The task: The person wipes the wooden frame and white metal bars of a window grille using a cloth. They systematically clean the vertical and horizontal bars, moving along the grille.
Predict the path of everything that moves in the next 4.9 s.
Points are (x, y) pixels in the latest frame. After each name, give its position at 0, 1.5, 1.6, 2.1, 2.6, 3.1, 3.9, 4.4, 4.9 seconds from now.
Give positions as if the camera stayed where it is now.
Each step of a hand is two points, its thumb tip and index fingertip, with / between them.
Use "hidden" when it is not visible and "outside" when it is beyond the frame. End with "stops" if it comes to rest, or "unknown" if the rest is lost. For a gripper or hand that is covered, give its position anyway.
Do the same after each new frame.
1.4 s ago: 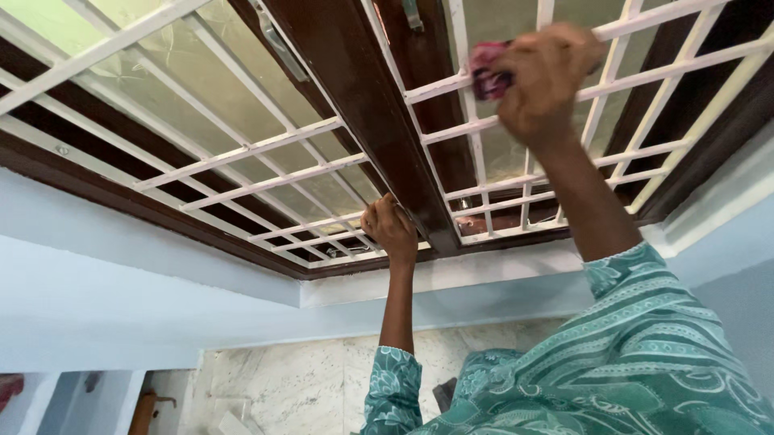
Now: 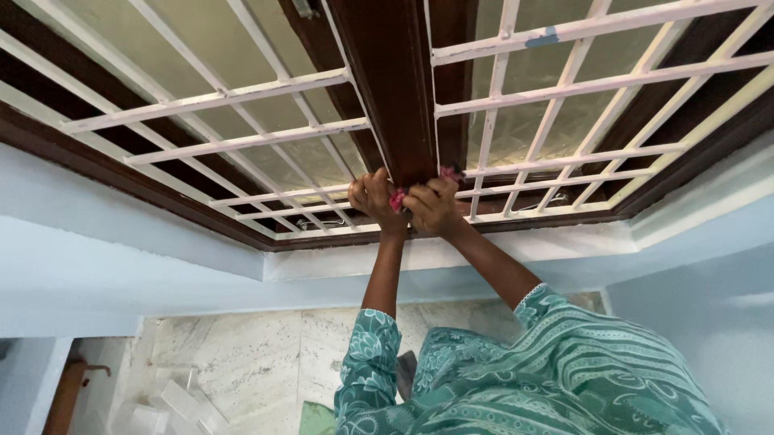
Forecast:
pink and black patterned cloth: (421, 187) (618, 173) (582, 179) (430, 223) (481, 223) (470, 225) (494, 216) (541, 214) (523, 221)
right hand: (410, 202)/(408, 200) (627, 180)/(625, 171) (595, 188)/(593, 180) (446, 226)/(441, 218) (490, 210)/(489, 211) (477, 213)/(482, 211) (510, 198)/(517, 200) (559, 195)/(569, 187) (541, 203)/(546, 202)

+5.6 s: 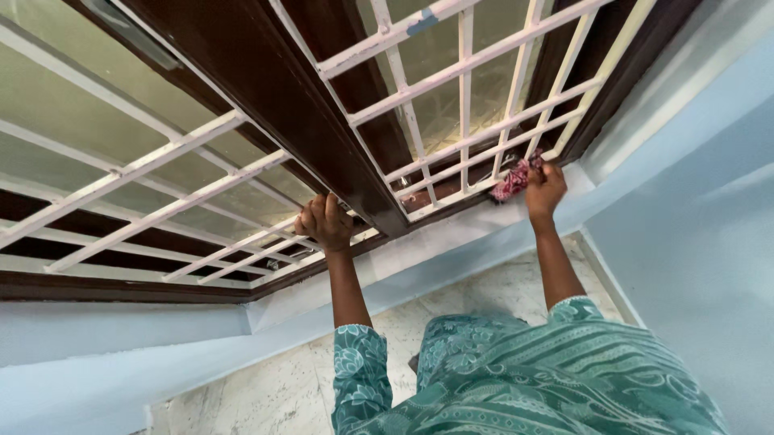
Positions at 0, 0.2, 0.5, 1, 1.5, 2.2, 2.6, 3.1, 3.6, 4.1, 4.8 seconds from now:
pink and black patterned cloth: (515, 180) (576, 130) (570, 95) (384, 197) (500, 153) (609, 61) (531, 178) (399, 241) (323, 155) (288, 55) outside
left hand: (333, 198)/(331, 191) (332, 197)/(329, 189) (332, 198)/(329, 189) (335, 202)/(330, 192) (330, 202)/(326, 193) (331, 198)/(325, 189) (332, 199)/(326, 192) (332, 198)/(326, 190) (327, 193)/(319, 184) (326, 195)/(319, 180) (330, 195)/(325, 184)
right hand: (533, 160)/(537, 158) (590, 127)/(602, 110) (587, 98)/(585, 79) (396, 202)/(390, 197) (499, 154)/(498, 152) (606, 64)/(610, 48) (543, 172)/(545, 162) (408, 228)/(408, 224) (348, 169)/(329, 157) (247, 103)/(204, 80) outside

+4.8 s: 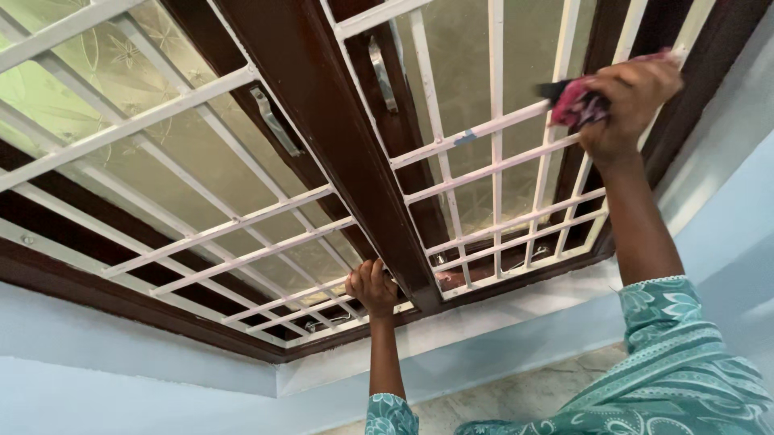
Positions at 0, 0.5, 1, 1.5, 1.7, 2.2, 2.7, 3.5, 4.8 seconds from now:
pink and black patterned cloth: (585, 100) (596, 131) (407, 203) (416, 157) (519, 112) hidden hidden (550, 263) (568, 213)
left hand: (381, 271)/(379, 260) (382, 267)/(382, 257) (381, 268)/(377, 259) (377, 269)/(373, 259) (379, 268)/(375, 259) (382, 271)/(381, 260) (383, 251)/(356, 240) (397, 250)/(357, 241) (398, 255)/(362, 242)
right hand: (570, 102)/(593, 89) (600, 140)/(594, 136) (406, 225)/(407, 215) (425, 159)/(420, 147) (513, 115)/(527, 108) outside unknown

